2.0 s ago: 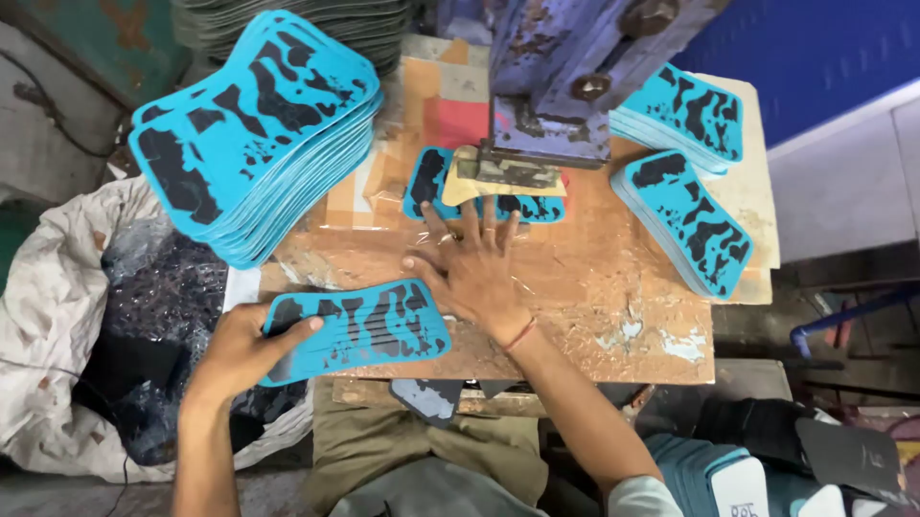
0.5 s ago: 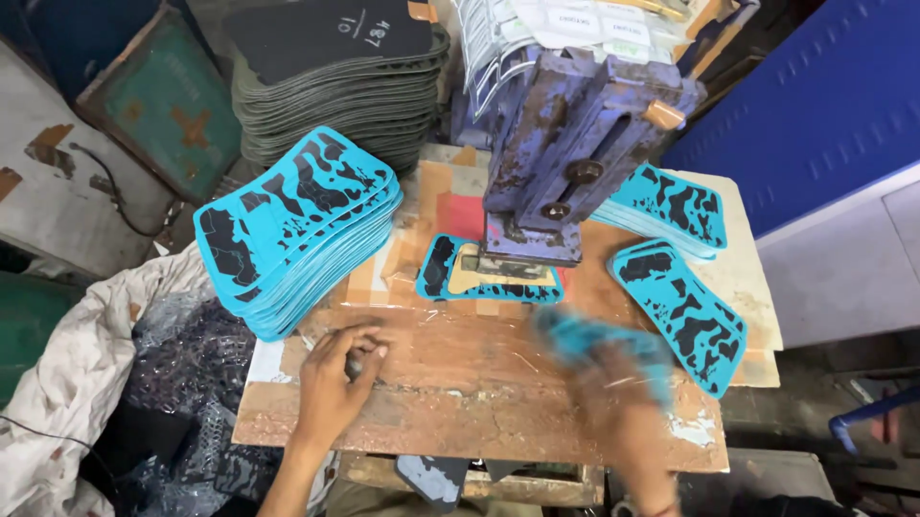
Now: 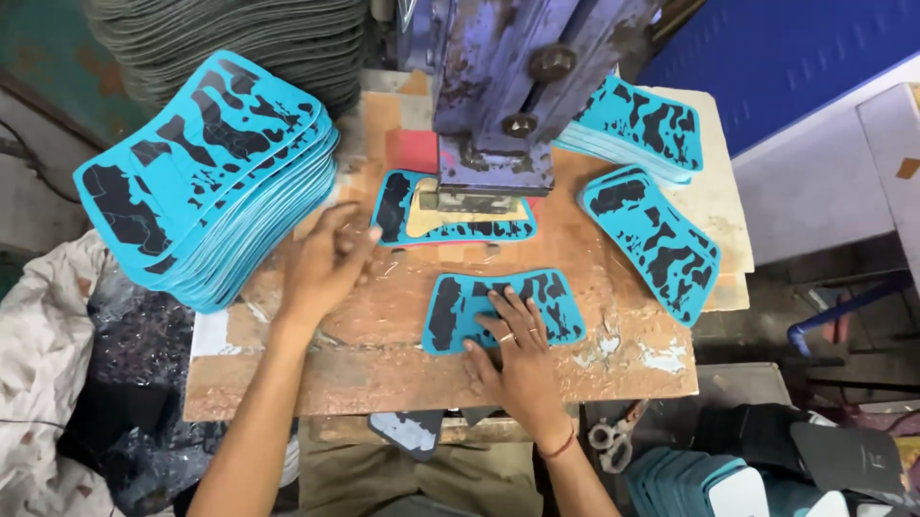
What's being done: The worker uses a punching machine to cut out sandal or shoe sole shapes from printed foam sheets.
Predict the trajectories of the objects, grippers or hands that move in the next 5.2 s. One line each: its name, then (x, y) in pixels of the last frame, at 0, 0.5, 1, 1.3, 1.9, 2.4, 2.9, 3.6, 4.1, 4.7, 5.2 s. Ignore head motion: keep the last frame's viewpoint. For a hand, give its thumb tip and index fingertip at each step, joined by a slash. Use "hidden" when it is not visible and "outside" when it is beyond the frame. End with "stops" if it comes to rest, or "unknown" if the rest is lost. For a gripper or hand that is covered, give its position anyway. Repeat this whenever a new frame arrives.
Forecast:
turquoise foam sheet with black print: (453, 215) (356, 298) (337, 328) (342, 329) (254, 245) (186, 141) (186, 141) (186, 141) (186, 141) (186, 141) hidden
turquoise foam sheet with black print: (503, 310) (496, 313) (455, 219) (453, 216) (453, 216) (453, 216) (453, 216) (446, 256) (329, 370) (328, 379) (151, 144)
turquoise foam sheet with black print: (654, 241) (654, 241) (654, 241) (654, 241) (654, 241) (655, 232) (651, 242) (480, 324) (447, 214) (450, 222) (450, 222)
left hand: (376, 237)/(359, 210) (293, 320)/(283, 326) (297, 333)/(298, 329) (296, 334)/(292, 337) (200, 269)/(203, 258) (155, 262)/(109, 247) (345, 305)/(326, 264) (391, 263)/(380, 262) (294, 355)/(292, 348) (293, 364)/(291, 359) (97, 158)/(67, 123)
right hand: (469, 343)/(481, 318) (422, 403)/(446, 332) (373, 283)/(395, 227) (412, 328)/(425, 275) (439, 360)/(449, 316) (615, 258)/(664, 213) (626, 263)/(647, 235) (411, 410)/(435, 345) (376, 282)/(393, 222) (436, 372)/(446, 323) (434, 369)/(437, 327)

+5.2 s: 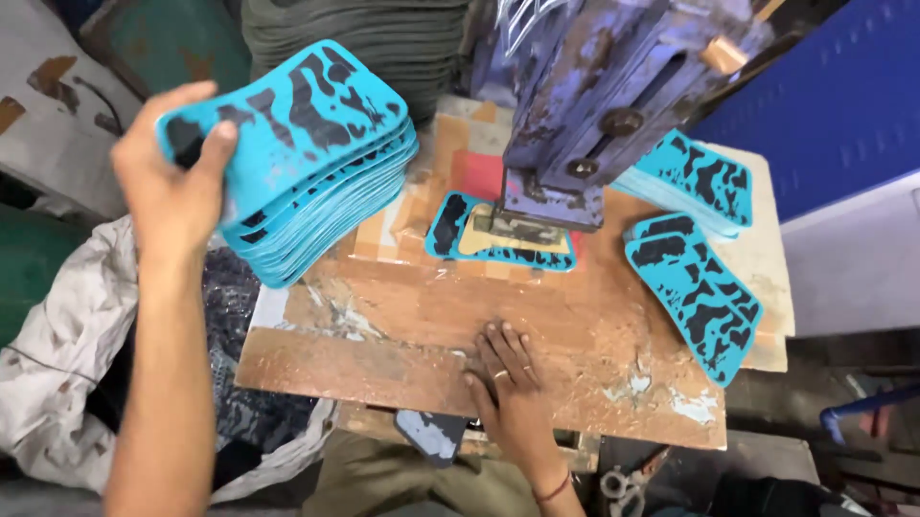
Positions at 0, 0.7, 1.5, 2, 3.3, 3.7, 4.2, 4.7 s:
turquoise foam sheet with black print: (283, 126) (317, 139) (317, 139) (317, 139) hidden hidden hidden hidden
turquoise foam sheet with black print: (499, 240) (499, 240) (494, 257) (383, 330) (294, 125) (305, 141) stops
turquoise foam sheet with black print: (693, 304) (576, 340) (523, 331) (501, 230) (499, 234) (499, 234) (499, 234) (435, 284)
turquoise foam sheet with black print: hidden (698, 275) (698, 275) (698, 275) (698, 275) (710, 271) (525, 331) (525, 334)
left hand: (225, 134)/(210, 101) (320, 208)/(268, 102) (444, 263)/(436, 256) (344, 326)/(335, 331) (246, 140)/(222, 121) (377, 292)/(372, 263) (420, 257)/(402, 223) (378, 297)/(370, 287)
right hand: (470, 375)/(480, 334) (545, 362)/(566, 320) (446, 398)/(478, 343) (427, 288)/(449, 234) (508, 364)/(521, 316) (687, 297)/(708, 279) (506, 352)/(524, 330) (442, 408)/(476, 346)

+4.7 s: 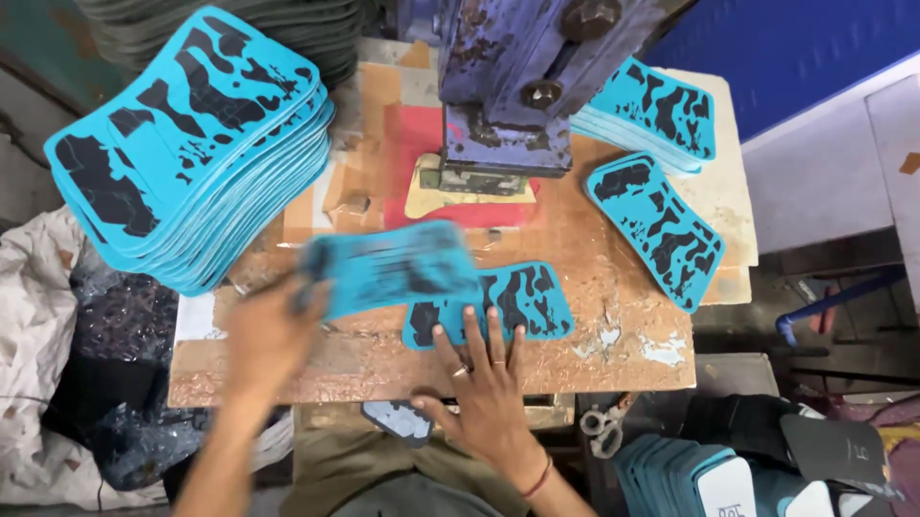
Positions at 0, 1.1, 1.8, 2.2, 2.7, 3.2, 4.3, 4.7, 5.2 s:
turquoise foam sheet with black print: (388, 267) (326, 336) (193, 121) (193, 121) (193, 121) (193, 121) (193, 121) hidden hidden
turquoise foam sheet with black print: (492, 304) (454, 201) (454, 201) (454, 201) (454, 201) (364, 280) (327, 346) (173, 107) (186, 118)
turquoise foam sheet with black print: (655, 230) (655, 230) (655, 230) (655, 204) (505, 300) (500, 300) (453, 204) stops
left hand: (328, 290)/(318, 279) (282, 335)/(274, 343) (35, 169)/outside (329, 297)/(320, 270) (385, 217)/(363, 187) (303, 304)/(290, 306) (291, 340)/(289, 337) (115, 113)/(73, 66) (324, 289)/(309, 261)
right hand: (414, 396)/(441, 327) (431, 352)/(443, 303) (577, 248)/(621, 202) (620, 247)/(634, 231) (471, 327)/(487, 294) (429, 387)/(453, 320) (438, 352)/(447, 306) (439, 352)/(446, 307) (638, 238)/(655, 213)

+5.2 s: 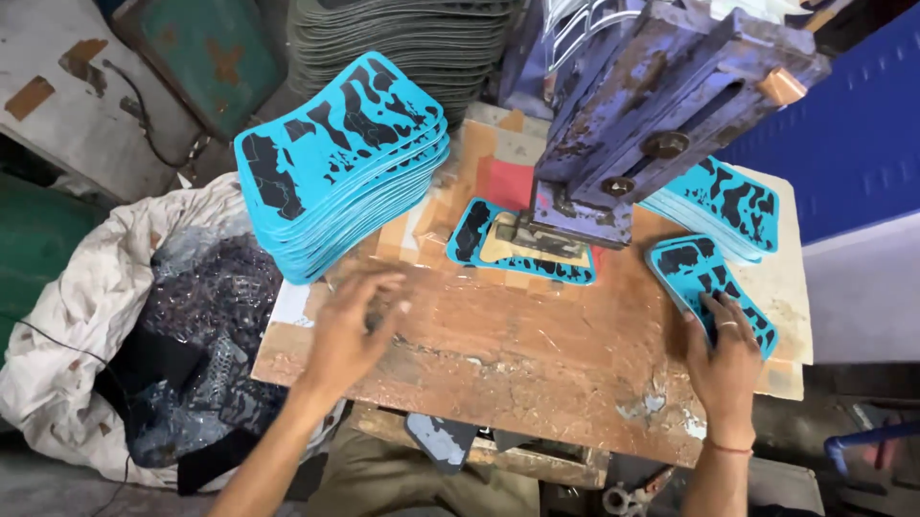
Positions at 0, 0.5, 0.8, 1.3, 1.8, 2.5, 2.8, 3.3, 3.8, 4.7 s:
turquoise foam sheet with black print: (520, 250) (520, 250) (526, 254) (364, 354) (386, 354) (352, 203) (331, 139) stops
turquoise foam sheet with black print: (714, 294) (552, 355) (545, 352) (539, 276) (518, 253) (518, 253) (518, 253) (518, 253) (523, 248) (382, 372)
turquoise foam sheet with black print: hidden (719, 307) (719, 307) (719, 307) (719, 307) (719, 307) (719, 307) (638, 336) (537, 344) (521, 258)
left hand: (400, 304)/(394, 277) (429, 283)/(415, 243) (482, 246)/(459, 257) (323, 351)/(324, 346) (353, 342)/(346, 343) (303, 226)/(303, 212) (281, 150)/(207, 72) (415, 316)/(407, 283) (469, 237)/(452, 226) (341, 348)/(350, 334)
right hand: (689, 315)/(708, 296) (520, 378)/(540, 357) (517, 378)/(535, 354) (467, 335)/(493, 279) (457, 336)/(477, 284) (481, 385)/(495, 344) (661, 316)/(717, 287) (625, 352)/(638, 325) (515, 359)/(530, 334) (436, 310)/(463, 259)

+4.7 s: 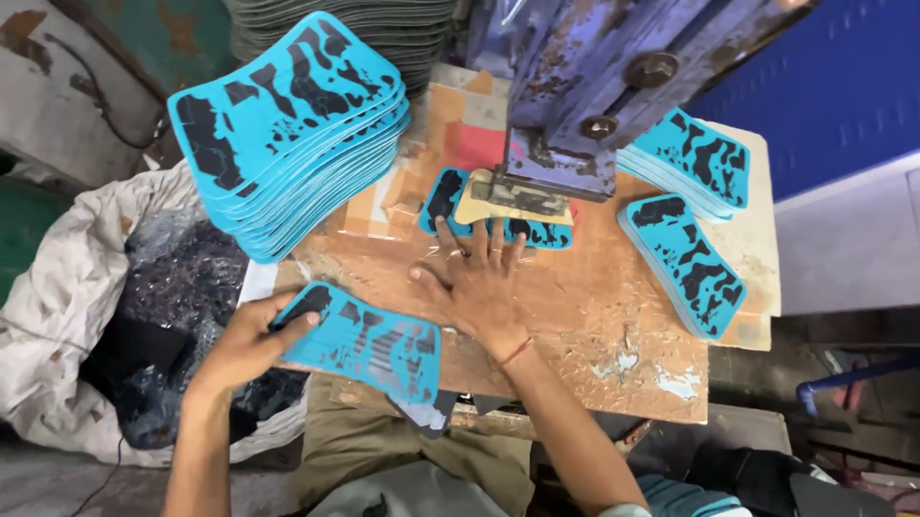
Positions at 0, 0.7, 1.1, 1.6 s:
turquoise foam sheet with black print: (359, 342) (339, 289) (343, 290) (274, 80)
left hand: (315, 319)/(325, 304) (283, 289)/(290, 266) (287, 289)/(292, 265) (208, 107)/(163, 55)
right hand: (412, 275)/(438, 221) (450, 326)/(448, 307) (449, 332)/(447, 319) (463, 330)/(458, 317)

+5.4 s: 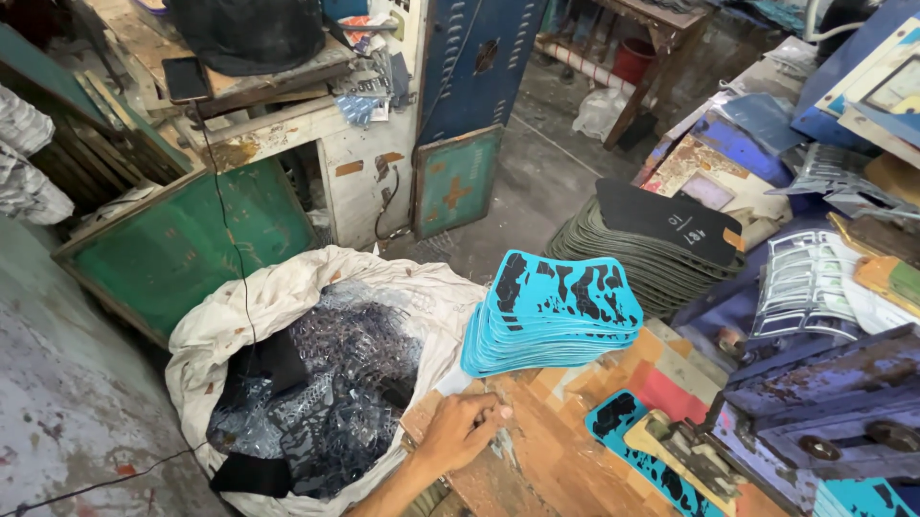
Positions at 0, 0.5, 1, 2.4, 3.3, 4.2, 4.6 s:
left hand: (506, 413)/(494, 419) (511, 409)/(502, 414) (565, 507)/(574, 482) outside/(531, 481) (567, 491)/(584, 430) (557, 478)/(569, 453) (560, 449)/(565, 410)

